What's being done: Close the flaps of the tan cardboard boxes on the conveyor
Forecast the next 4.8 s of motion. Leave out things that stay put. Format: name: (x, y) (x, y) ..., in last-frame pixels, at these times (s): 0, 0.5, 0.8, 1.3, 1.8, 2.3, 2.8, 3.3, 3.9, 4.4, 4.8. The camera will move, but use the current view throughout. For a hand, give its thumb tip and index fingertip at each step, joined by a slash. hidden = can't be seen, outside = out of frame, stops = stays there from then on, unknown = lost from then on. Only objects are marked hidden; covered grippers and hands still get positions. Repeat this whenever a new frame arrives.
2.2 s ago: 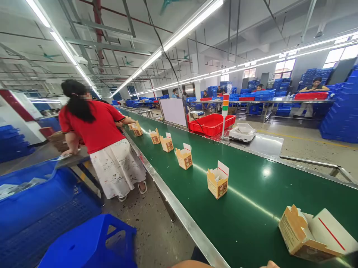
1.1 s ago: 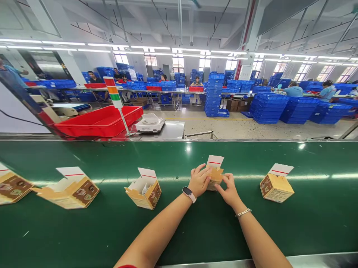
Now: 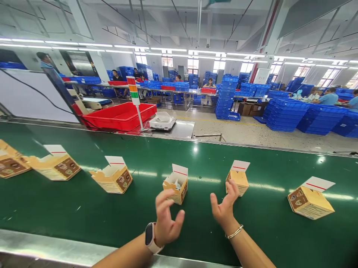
tan cardboard box: (176, 188) (187, 185) (193, 188) (204, 188) (251, 194) stops
tan cardboard box: (114, 179) (114, 179) (114, 179) (114, 179) (144, 181) (156, 183) (169, 185) (184, 187) stops
tan cardboard box: (56, 165) (56, 165) (56, 165) (56, 165) (56, 165) (56, 165) (56, 165) (100, 169) (129, 190) (157, 194) (168, 195)
tan cardboard box: (10, 162) (10, 162) (10, 162) (10, 162) (10, 162) (10, 162) (10, 162) (10, 162) (10, 162) (10, 162) (75, 170)
left hand: (180, 205)/(177, 197) (186, 182)/(185, 186) (192, 181)/(191, 176) (193, 179)/(189, 175) (140, 178)/(140, 170) (160, 177)/(157, 175) (171, 177)/(168, 173) (130, 168)/(110, 165) (153, 189)/(150, 194) (170, 190)/(166, 181) (115, 169)/(89, 171)
right hand: (214, 192)/(226, 181) (190, 184)/(190, 190) (195, 182)/(202, 179) (207, 181)/(215, 177) (159, 193)/(161, 175) (167, 176)/(172, 177) (178, 178)/(183, 174) (165, 209)/(168, 200) (156, 193)/(154, 195) (169, 187)/(176, 181) (177, 199)/(186, 191)

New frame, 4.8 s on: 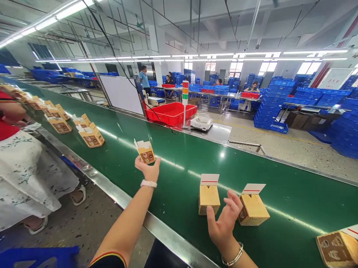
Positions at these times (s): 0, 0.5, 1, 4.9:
tan cardboard box: (146, 153) (166, 169) (179, 183) (276, 224)
left hand: (161, 158)/(145, 155) (171, 171)/(160, 162) (179, 184)/(176, 174) (186, 202)/(216, 214)
right hand: (210, 206)/(221, 201) (181, 211)/(182, 194) (183, 187)/(182, 193) (202, 234)/(202, 225)

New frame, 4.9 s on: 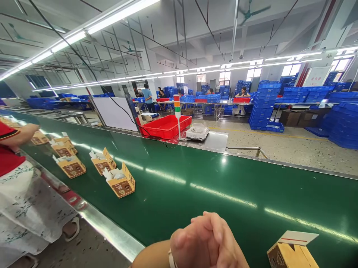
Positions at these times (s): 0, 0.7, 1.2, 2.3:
left hand: (180, 236)/(218, 248) outside unknown
right hand: outside/(206, 258) (201, 265)/(198, 217) (200, 260)/(196, 224) (207, 239)/(223, 267)

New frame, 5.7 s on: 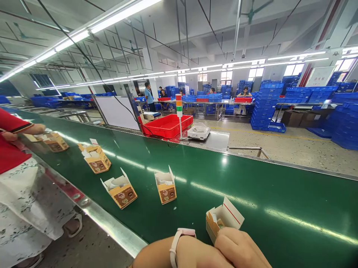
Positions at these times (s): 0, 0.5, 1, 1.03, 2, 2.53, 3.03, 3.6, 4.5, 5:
tan cardboard box: (223, 223) (223, 223) (253, 244) (255, 245) outside outside hidden hidden hidden hidden
tan cardboard box: (166, 188) (166, 188) (166, 188) (166, 188) (166, 188) (166, 188) (224, 216) (235, 222) (265, 240) (290, 252)

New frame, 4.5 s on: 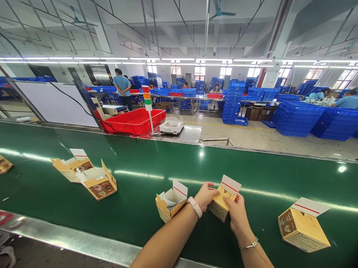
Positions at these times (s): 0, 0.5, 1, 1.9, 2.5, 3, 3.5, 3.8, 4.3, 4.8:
tan cardboard box: (223, 202) (235, 203) (311, 222) stops
tan cardboard box: (171, 204) (171, 204) (171, 204) (217, 218) (233, 218) (246, 225) (259, 227) (324, 237) stops
tan cardboard box: (100, 183) (100, 183) (100, 183) (100, 183) (100, 183) (100, 183) (100, 183) (100, 183) (177, 197) (187, 202)
left hand: (220, 194)/(215, 186) (229, 207)/(225, 194) (169, 217)/(166, 206) (215, 223)/(218, 212) (229, 220)/(235, 219) (240, 215)/(235, 202) (246, 223)/(244, 208) (166, 205)/(151, 198) (174, 196)/(169, 187) (189, 198)/(189, 189)

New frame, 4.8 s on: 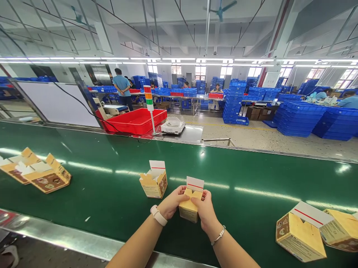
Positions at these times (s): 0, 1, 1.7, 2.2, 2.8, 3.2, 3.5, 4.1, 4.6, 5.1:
tan cardboard box: (190, 203) (290, 214) stops
tan cardboard box: (154, 182) (173, 186) (196, 207) (207, 210) (222, 215) (230, 217) (259, 220) stops
tan cardboard box: (48, 177) (48, 177) (48, 177) (48, 177) (48, 177) (48, 177) (48, 177) (147, 191) (191, 212) (207, 215)
left hand: (191, 199)/(191, 189) (176, 188)/(169, 172) (190, 212)/(196, 199) (204, 212)/(209, 207) (222, 209)/(220, 199) (229, 211)/(228, 201) (134, 192)/(104, 189) (146, 198)/(137, 185) (191, 231)/(184, 206) (202, 208)/(198, 191)
right hand: (192, 197)/(198, 192) (237, 213)/(262, 197) (192, 218)/(186, 204) (203, 213)/(200, 211) (224, 208)/(228, 201) (232, 209)/(235, 202) (261, 223)/(276, 226) (220, 234)/(218, 232) (188, 237)/(187, 216) (211, 218)/(220, 217)

